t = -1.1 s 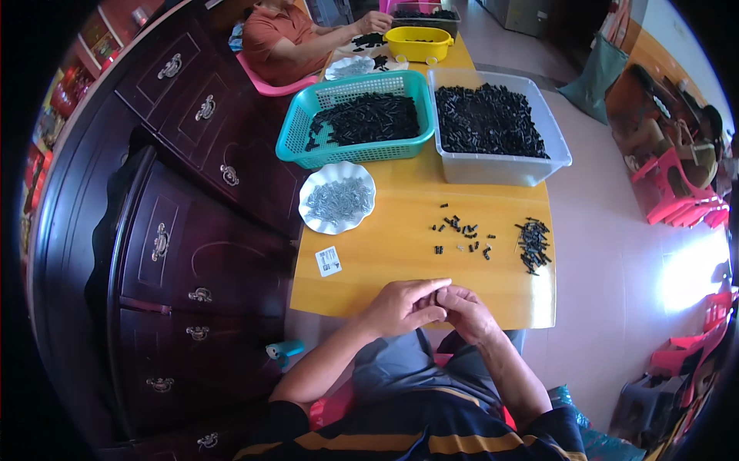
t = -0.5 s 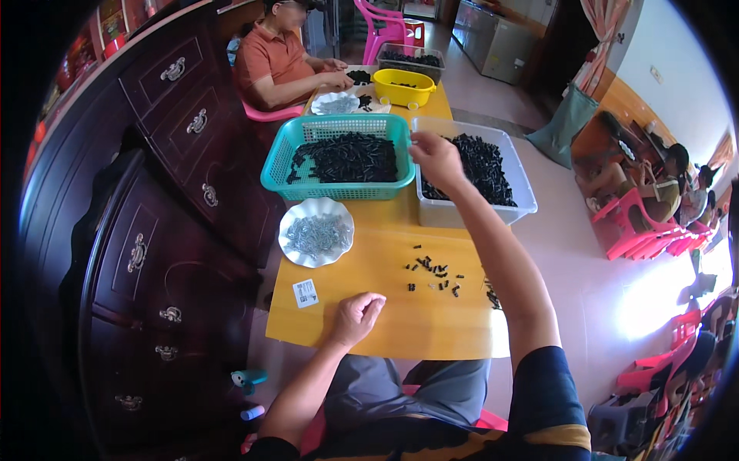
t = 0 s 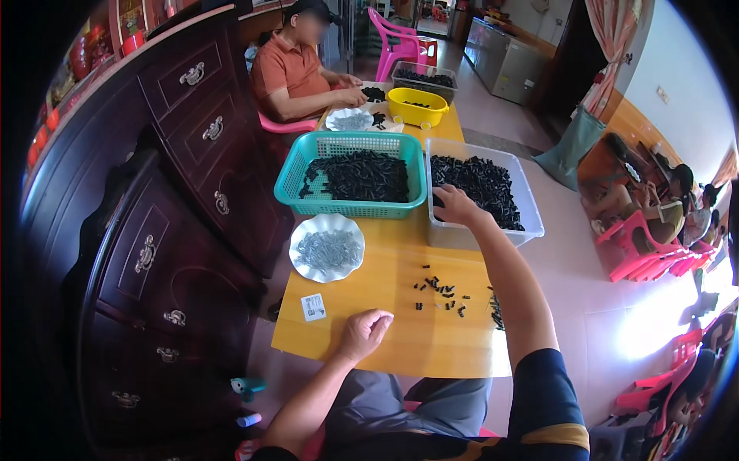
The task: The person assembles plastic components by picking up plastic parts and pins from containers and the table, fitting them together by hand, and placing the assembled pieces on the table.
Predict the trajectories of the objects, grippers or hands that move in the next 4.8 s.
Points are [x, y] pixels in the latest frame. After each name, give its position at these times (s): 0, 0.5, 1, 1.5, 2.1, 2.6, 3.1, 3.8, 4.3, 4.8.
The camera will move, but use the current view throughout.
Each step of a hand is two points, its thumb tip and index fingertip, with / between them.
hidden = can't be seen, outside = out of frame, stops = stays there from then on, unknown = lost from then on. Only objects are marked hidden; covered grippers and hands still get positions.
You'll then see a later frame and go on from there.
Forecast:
handful of small black plastic parts: hidden hidden [451, 201] [453, 199] [468, 182] [444, 321] [445, 323] [451, 335] stops
left hand: [388, 318]/[387, 318] [388, 319]/[386, 318] [387, 318]/[387, 317] [388, 316]/[386, 317] [386, 317]/[386, 318] [402, 337]/[398, 315] [417, 337]/[416, 317] [415, 334]/[416, 319] [432, 331]/[431, 330] [439, 329]/[434, 329]
right hand: [431, 211]/[430, 188] [432, 203]/[442, 199] [440, 194]/[449, 194] [449, 190]/[452, 192] [466, 179]/[461, 184] [436, 321]/[436, 320] [435, 330]/[434, 322] [470, 329]/[467, 324] [465, 339]/[465, 332] [468, 338]/[468, 332]

